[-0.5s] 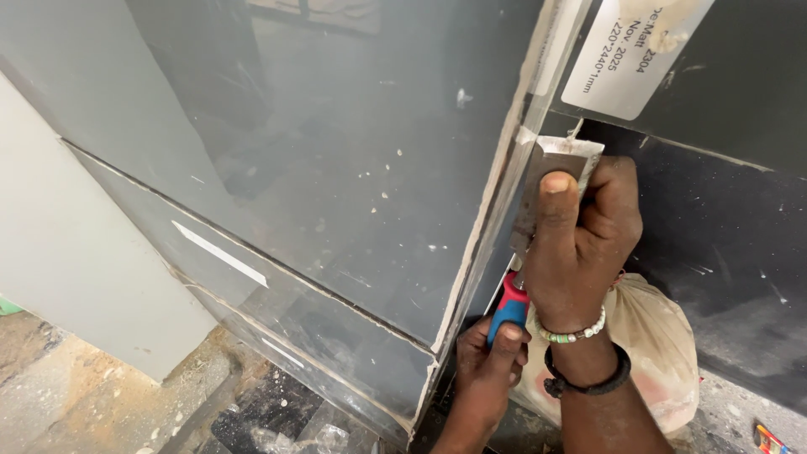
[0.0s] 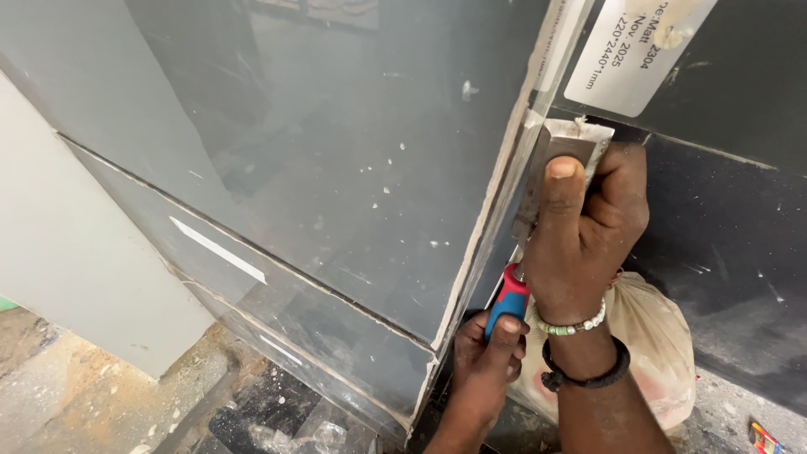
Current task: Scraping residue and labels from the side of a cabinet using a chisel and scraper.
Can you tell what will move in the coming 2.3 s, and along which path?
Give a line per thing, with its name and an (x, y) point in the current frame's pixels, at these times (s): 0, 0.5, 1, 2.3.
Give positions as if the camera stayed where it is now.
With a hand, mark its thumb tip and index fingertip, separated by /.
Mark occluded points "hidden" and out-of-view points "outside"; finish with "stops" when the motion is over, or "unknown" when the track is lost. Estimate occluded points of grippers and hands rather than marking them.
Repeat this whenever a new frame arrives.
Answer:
chisel with red and blue handle, together with a metal scraper blade: (530, 230) (585, 281) (666, 437) (722, 450)
left hand: (511, 318)/(524, 335) (537, 344)/(530, 341) (695, 335)/(638, 269) (531, 399)/(477, 376)
right hand: (567, 159)/(566, 188) (652, 247)/(639, 248) (762, 406)/(745, 397) outside/(789, 411)

